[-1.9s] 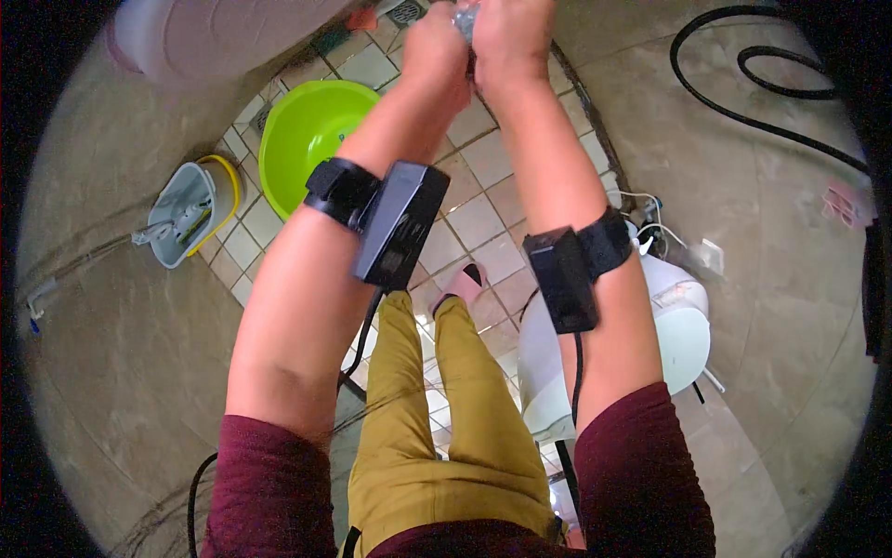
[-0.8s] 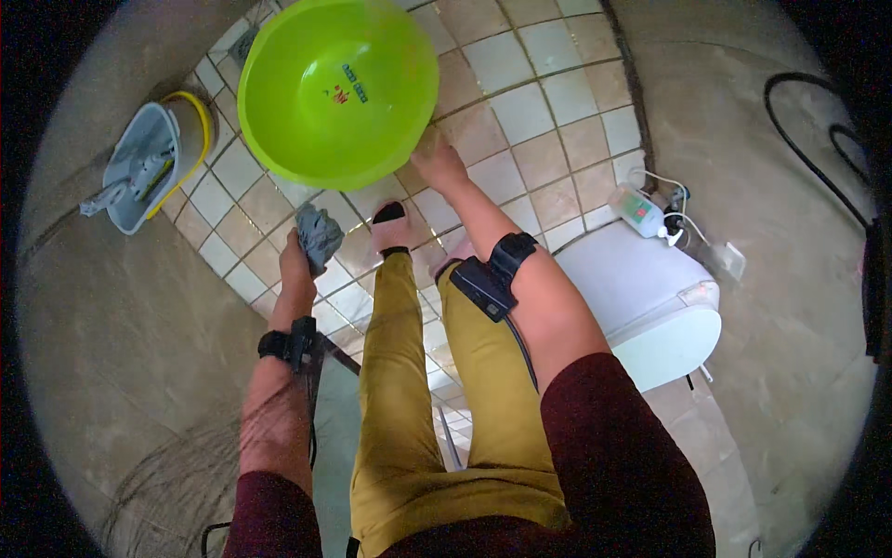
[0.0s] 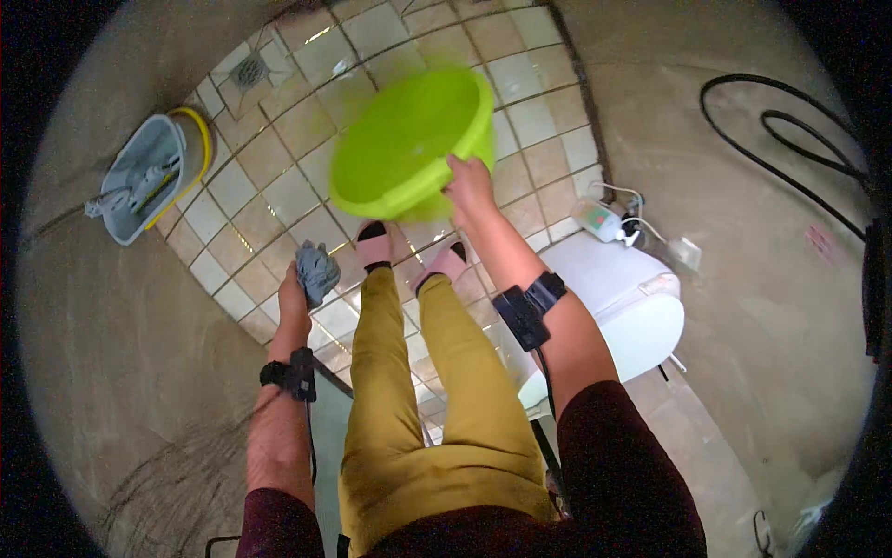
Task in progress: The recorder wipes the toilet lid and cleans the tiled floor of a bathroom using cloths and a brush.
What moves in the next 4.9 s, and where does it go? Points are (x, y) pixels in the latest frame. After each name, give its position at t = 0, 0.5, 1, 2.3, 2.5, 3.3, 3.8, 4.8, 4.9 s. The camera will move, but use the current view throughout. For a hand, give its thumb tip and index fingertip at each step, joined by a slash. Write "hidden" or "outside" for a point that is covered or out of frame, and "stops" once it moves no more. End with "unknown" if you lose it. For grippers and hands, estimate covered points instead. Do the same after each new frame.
green plastic basin: (413, 144) (546, 135) (556, 126) (552, 95) stops
gray cloth: (316, 272) (318, 260) (380, 235) (444, 115) (421, 97) hidden hidden (356, 75) (349, 82)
orange cleaning pad: outside outside outside outside outside outside (333, 20) (351, 53) (346, 60)
green scouring pad: outside outside outside outside outside outside (327, 48) (334, 58) (330, 61)
left hand: (293, 262)/(308, 253) (297, 245)/(311, 249) (363, 211)/(370, 225) (388, 75)/(395, 66) (390, 45)/(385, 43) outside (321, 44)/(325, 34) (345, 48)/(356, 55) (336, 63)/(341, 65)
right hand: (448, 156)/(448, 158) (582, 192)/(572, 182) (566, 195)/(566, 189) (454, 101)/(454, 94) (446, 90)/(446, 84) (421, 92)/(424, 71) (422, 83)/(426, 61) (351, 64)/(346, 51) (345, 72)/(338, 60)

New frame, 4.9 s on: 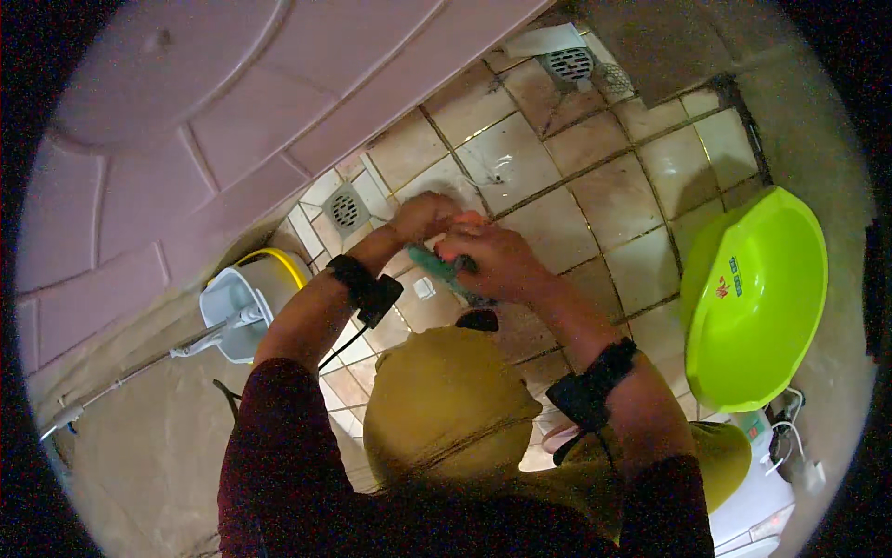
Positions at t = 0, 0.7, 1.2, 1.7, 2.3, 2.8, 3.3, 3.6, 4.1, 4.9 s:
gray cloth: (471, 282) hidden hidden hidden (244, 318) (260, 334) hidden hidden hidden hidden
orange cleaning pad: (470, 220) (343, 257) (293, 271) (246, 290) (216, 303) (245, 294) stops
green scouring pad: (432, 262) (327, 323) (309, 320) (336, 287) (234, 328) (258, 332) hidden hidden hidden hidden
small white scrub brush: (375, 174) (375, 174) (375, 174) (375, 174) (375, 174) (375, 174) (365, 175) (378, 186) (402, 206) (364, 163)
white plastic scraper: (541, 39) (541, 39) (541, 39) (541, 39) (541, 39) (541, 39) (541, 39) (541, 39) (578, 41) (389, 190)
left hand: (458, 219)/(467, 215) (342, 259)/(373, 245) (358, 266)/(369, 243) (379, 235)/(385, 223) (243, 290)/(251, 277) (319, 262)/(296, 246) (369, 164)/(366, 151) (391, 171)/(388, 163) (402, 228)/(399, 218) (416, 215)/(401, 194)
right hand: (461, 272)/(447, 254) (351, 301)/(330, 278) (325, 301)/(320, 277) (340, 244)/(337, 232) (371, 266)/(364, 235) (496, 205)/(464, 192) (488, 206)/(470, 185) (514, 152)/(500, 129) (543, 63)/(545, 42) (376, 192)/(399, 176)

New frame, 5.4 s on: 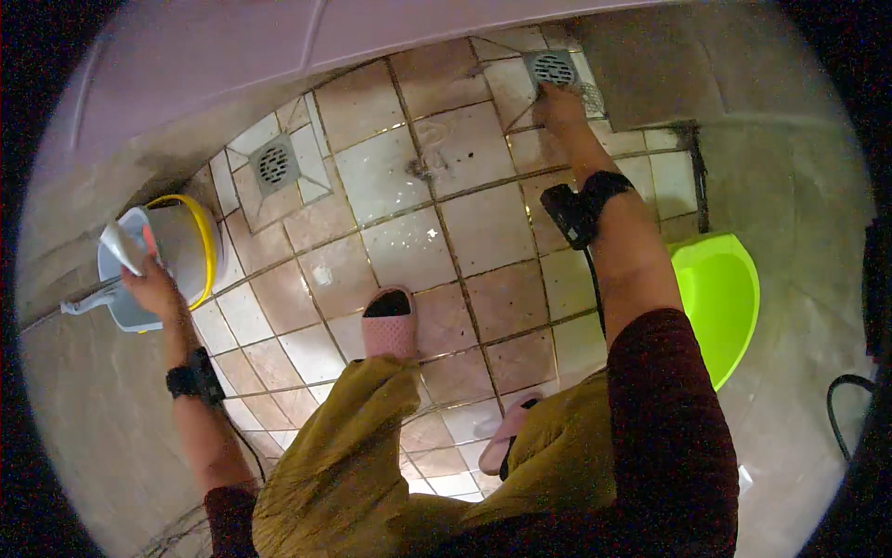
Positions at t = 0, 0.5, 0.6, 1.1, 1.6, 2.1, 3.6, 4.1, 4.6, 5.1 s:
small translucent plastic cap: (521, 87) (479, 87) hidden hidden hidden hidden hidden hidden hidden hidden
clump of hair and string: (420, 169) (420, 169) (420, 169) (486, 117) (539, 82) hidden hidden hidden (459, 139) hidden
left hand: (151, 253)/(132, 258) (179, 230)/(157, 225) (242, 202)/(240, 189) (308, 203)/(318, 196) (289, 234)/(297, 232) (301, 223)/(308, 219) (285, 253)/(290, 248) (277, 262)/(283, 259) (286, 252)/(295, 250) (296, 253)/(301, 247)
right hand: (538, 109)/(542, 92) (463, 90)/(469, 75) (417, 114)/(424, 96) (406, 181)/(395, 148) (520, 90)/(542, 63) (409, 149)/(398, 112) (396, 102)/(396, 65) (397, 108)/(383, 81) (501, 118)/(510, 93) (349, 219)/(334, 191)

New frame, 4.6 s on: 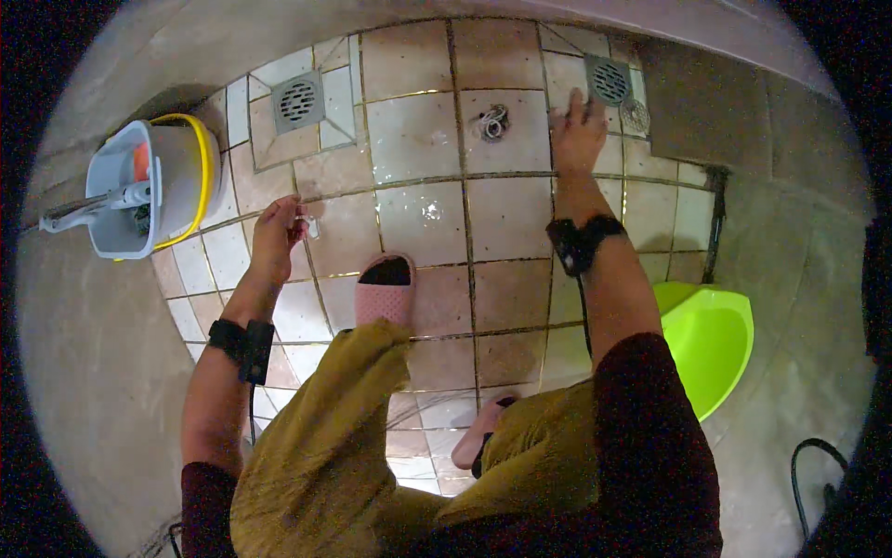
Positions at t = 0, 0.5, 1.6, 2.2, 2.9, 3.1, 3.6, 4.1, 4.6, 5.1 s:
small translucent plastic cap: hidden hidden hidden hidden hidden hidden hidden hidden (261, 374) (286, 338)
clump of hair and string: (492, 123) hidden (477, 153) (489, 320) outside outside outside (514, 273) hidden hidden
left hand: (287, 202)/(296, 202) (297, 205)/(304, 200) (325, 203)/(331, 202) (263, 336)/(272, 316) (190, 528)/(199, 520) (152, 523)/(163, 514) (165, 491)/(175, 482) (241, 412)/(254, 401) (254, 364)/(267, 352) (293, 339)/(293, 316)
right hand: (539, 113)/(556, 90) (361, 179)/(352, 147) (482, 156)/(481, 142) (480, 331)/(477, 309) outside outside outside (515, 271)/(511, 256) (421, 224)/(446, 215) (504, 201)/(530, 172)

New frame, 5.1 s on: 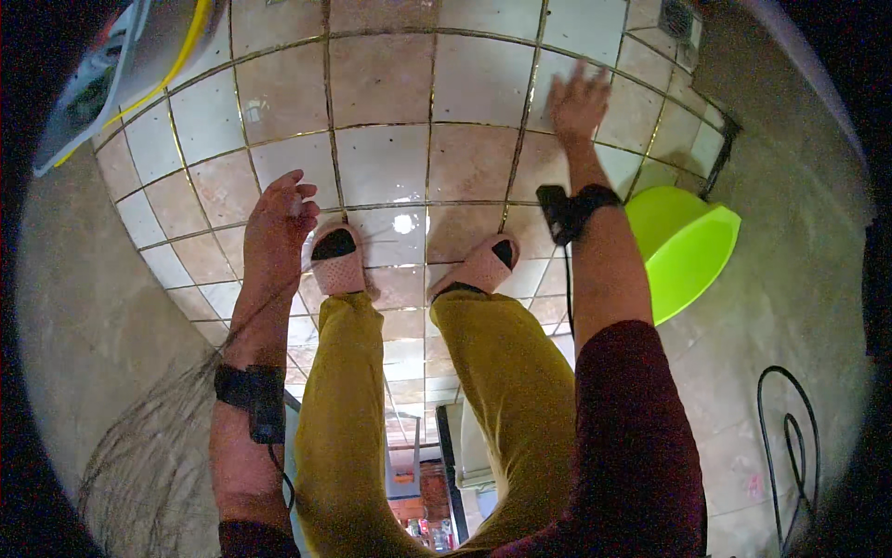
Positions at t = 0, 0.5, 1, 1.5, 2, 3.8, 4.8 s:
small translucent plastic cap: (295, 205) (305, 225) (269, 259) (306, 226) (324, 221) (277, 263) (291, 226)
left hand: (307, 204)/(304, 175) (321, 225)/(311, 195) (265, 243)/(274, 224) (317, 229)/(308, 197) (342, 231)/(331, 194) (285, 270)/(277, 237) (303, 230)/(296, 198)
right hand: (552, 78)/(585, 60) (449, 121)/(448, 106) (535, 103)/(538, 93) (497, 158)/(499, 133) (446, 159)/(455, 133) (520, 125)/(530, 124) (417, 168)/(448, 137)

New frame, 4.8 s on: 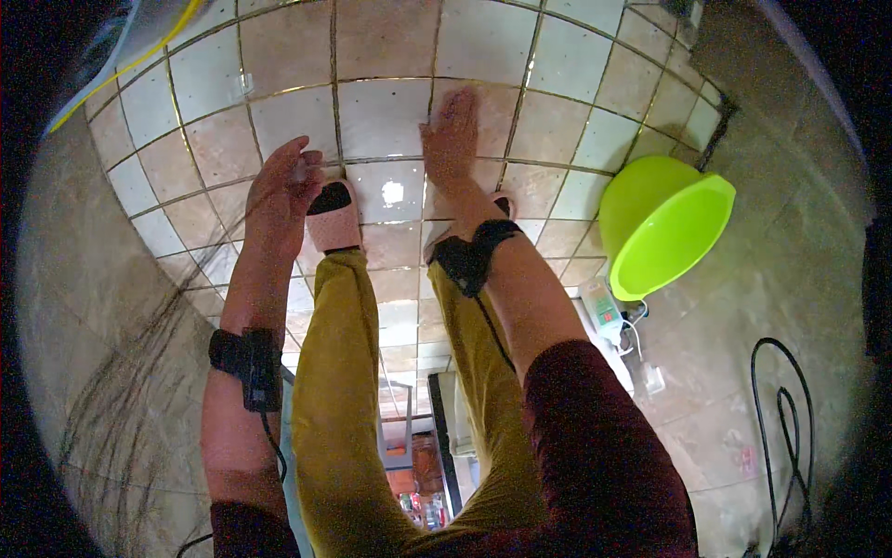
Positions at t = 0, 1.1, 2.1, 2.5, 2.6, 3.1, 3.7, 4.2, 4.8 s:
small translucent plastic cap: (298, 170) (262, 264) hidden hidden hidden outside outside outside (341, 555)
clump of hair and string: hidden (611, 155) hidden hidden hidden outside outside outside (342, 555)
left hand: (311, 173)/(305, 144) (269, 264)/(264, 217) unknown
right hand: (426, 123)/(457, 94) (624, 149)/(620, 141) unknown

